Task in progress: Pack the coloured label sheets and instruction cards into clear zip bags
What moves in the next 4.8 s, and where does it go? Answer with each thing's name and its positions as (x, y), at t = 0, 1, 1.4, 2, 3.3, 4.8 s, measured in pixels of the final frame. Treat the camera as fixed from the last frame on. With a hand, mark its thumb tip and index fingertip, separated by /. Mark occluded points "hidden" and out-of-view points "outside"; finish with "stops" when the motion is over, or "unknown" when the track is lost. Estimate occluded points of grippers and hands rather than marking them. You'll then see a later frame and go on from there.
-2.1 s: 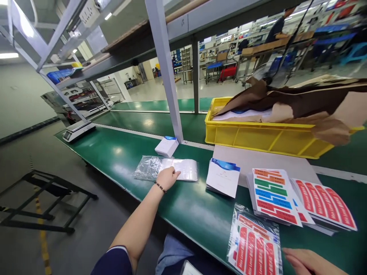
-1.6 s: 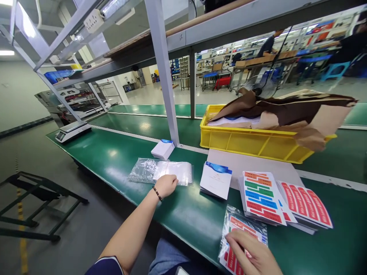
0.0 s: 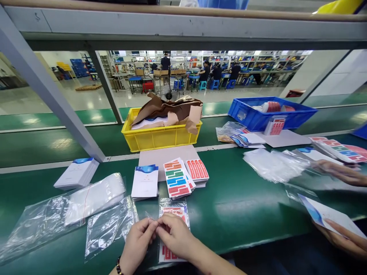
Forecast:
clear zip bag: (150, 233) (153, 240) (148, 254) (155, 233) (171, 210) (177, 207)
white and blue instruction card: (145, 181) (145, 181) (145, 181) (150, 190) (152, 236) (154, 240)
multicoloured label sheet: (177, 178) (177, 178) (177, 178) (177, 178) (159, 208) (157, 192)
red label sheet: (197, 170) (197, 170) (197, 170) (197, 170) (197, 170) (161, 212)
left hand: (157, 221)/(155, 235) (154, 227)/(158, 221) (158, 226)/(158, 229) (126, 193)/(157, 195) (151, 199)/(162, 199) (154, 200)/(162, 202)
right hand: (159, 226)/(159, 233) (166, 228)/(161, 233) (157, 207)/(156, 211) (159, 194)/(148, 191) (153, 232)/(147, 225) unknown

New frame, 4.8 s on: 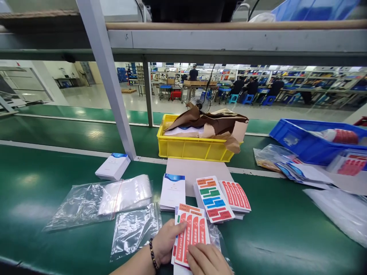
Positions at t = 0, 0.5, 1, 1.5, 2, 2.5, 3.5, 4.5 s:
clear zip bag: (217, 241) (213, 242) (217, 266) outside outside outside outside outside
white and blue instruction card: (180, 270) (180, 271) (180, 273) outside (221, 261) hidden hidden hidden
multicoloured label sheet: (186, 210) (189, 210) (195, 212) (195, 223) (245, 214) hidden hidden hidden
red label sheet: (191, 237) (191, 235) (193, 244) (192, 257) (225, 236) outside outside outside
left hand: (187, 221)/(196, 226) (190, 227)/(199, 229) (193, 235)/(202, 236) (196, 252)/(202, 248) (205, 273)/(212, 272) outside (206, 274)/(213, 266) (180, 253)/(181, 234)

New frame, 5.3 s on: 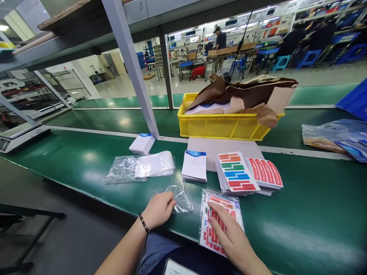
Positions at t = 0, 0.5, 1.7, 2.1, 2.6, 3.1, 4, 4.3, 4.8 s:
clear zip bag: (179, 199) (182, 212) (193, 227) (200, 221) (194, 230) (185, 208) (234, 234) (258, 247) (254, 238)
white and blue instruction card: (194, 164) (194, 164) (194, 164) (194, 164) (194, 164) (194, 164) (201, 215) (226, 220) (223, 215)
multicoloured label sheet: (237, 172) (237, 172) (237, 172) (237, 172) (237, 172) (237, 172) (237, 172) (237, 170) (238, 161)
left hand: (174, 201)/(172, 206) (197, 203)/(197, 215) (204, 225)/(198, 234) (201, 210)/(194, 224) (194, 227)/(194, 223) (178, 204)/(176, 210) (199, 209)/(211, 206) (226, 216)/(237, 215) (217, 200)/(227, 205)
right hand: (210, 218)/(205, 204) (203, 219)/(197, 207) (201, 231)/(212, 245) (213, 213)/(218, 222) (209, 224)/(206, 232) (197, 190)/(194, 184) (239, 194)/(238, 178) (239, 189)/(237, 187) (259, 177)/(246, 172)

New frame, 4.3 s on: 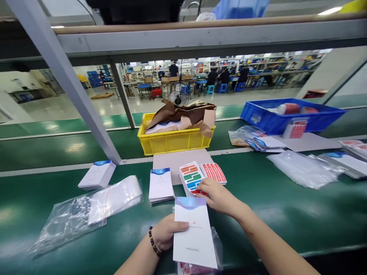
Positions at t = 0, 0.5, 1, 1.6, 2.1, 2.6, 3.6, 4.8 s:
clear zip bag: (216, 248) (214, 240) (201, 211) (208, 221) (214, 231) (211, 229) (208, 226) hidden
white and blue instruction card: (193, 231) (190, 226) (175, 243) (206, 242) (206, 230) (203, 226) (202, 228) hidden
multicoloured label sheet: (193, 178) (193, 170) (182, 214) (188, 232) (188, 230) (186, 227) (185, 226) (177, 192)
red label sheet: (214, 173) (214, 173) (214, 173) (214, 173) (214, 173) (214, 173) (215, 175) (182, 218)
left hand: (190, 228)/(200, 221) (182, 214)/(191, 215) (175, 201)/(190, 202) (185, 216)/(196, 215) (185, 219)/(195, 216) (184, 215)/(193, 212) (182, 213)/(191, 211) (179, 208)/(189, 207)
right hand: (198, 195)/(196, 193) (208, 180)/(199, 177) (194, 238)/(182, 230) (199, 202)/(195, 202) (215, 181)/(212, 182) (203, 171)/(212, 168) (218, 184)/(216, 179) (192, 230)/(184, 217)

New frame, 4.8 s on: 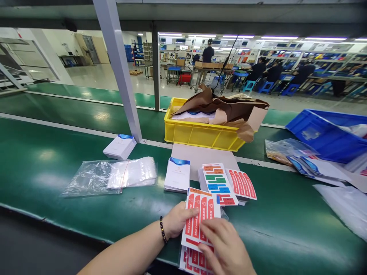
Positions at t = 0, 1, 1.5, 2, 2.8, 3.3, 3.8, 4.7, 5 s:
clear zip bag: hidden (201, 241) (204, 232) (193, 244) (199, 242) (198, 245) (199, 248) (205, 246) (206, 252)
white and blue instruction card: hidden (229, 212) (226, 221) hidden hidden hidden hidden hidden hidden
multicoloured label sheet: (200, 192) (217, 184) (214, 189) hidden hidden hidden hidden hidden hidden
red label sheet: (199, 219) (210, 206) (209, 213) (192, 248) (198, 246) (197, 250) (198, 253) (204, 249) (206, 256)
left hand: (199, 209)/(208, 211) (201, 220)/(203, 223) (201, 220)/(199, 220) (200, 214)/(198, 210) (200, 208)/(195, 210) (197, 205)/(193, 208) (202, 212)/(197, 214) (199, 211)/(197, 211) (192, 205)/(198, 200)
right hand: (210, 237)/(204, 221) (226, 203)/(223, 197) (224, 207)/(228, 187) (211, 229)/(202, 225) (211, 215)/(211, 221) (212, 219)/(216, 233) (206, 216)/(211, 230) (210, 215)/(205, 209) (207, 240)/(199, 222)

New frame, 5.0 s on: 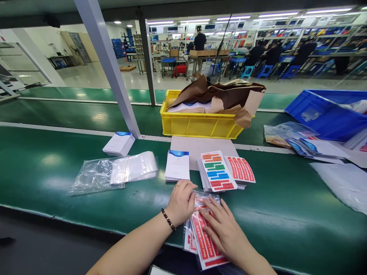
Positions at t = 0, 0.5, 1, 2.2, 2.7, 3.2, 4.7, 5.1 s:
clear zip bag: (208, 233) (203, 221) stops
clear zip bag: hidden hidden (142, 166) (146, 174) (171, 229) (173, 229) (173, 228) (167, 225)
red label sheet: (208, 237) (203, 225) stops
left hand: (193, 193)/(199, 188) (218, 269)/(208, 213) (216, 250)/(206, 201) (148, 182)/(152, 181) (186, 219)/(189, 226) (189, 217)/(188, 225) (170, 227)/(171, 222) (169, 208)/(166, 216)
right hand: (210, 224)/(202, 209) (204, 220)/(202, 202) (198, 222)/(203, 200) unknown

